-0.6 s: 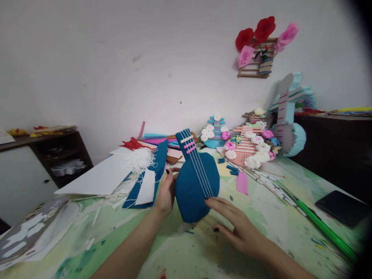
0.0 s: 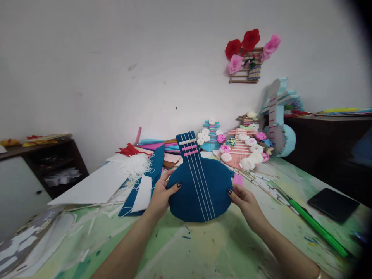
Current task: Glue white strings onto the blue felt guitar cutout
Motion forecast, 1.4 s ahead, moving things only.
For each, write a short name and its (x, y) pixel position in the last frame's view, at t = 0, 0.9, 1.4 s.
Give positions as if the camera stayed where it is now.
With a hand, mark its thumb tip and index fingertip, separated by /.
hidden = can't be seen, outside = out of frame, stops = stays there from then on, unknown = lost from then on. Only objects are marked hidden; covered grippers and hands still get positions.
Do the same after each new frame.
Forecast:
blue felt guitar cutout with white strings: (199, 185) (217, 174) (216, 181)
left hand: (183, 184)/(177, 171) (172, 180)/(171, 175) (187, 192)/(185, 189)
right hand: (227, 190)/(223, 187) (238, 185)/(238, 186) (236, 186)/(235, 185)

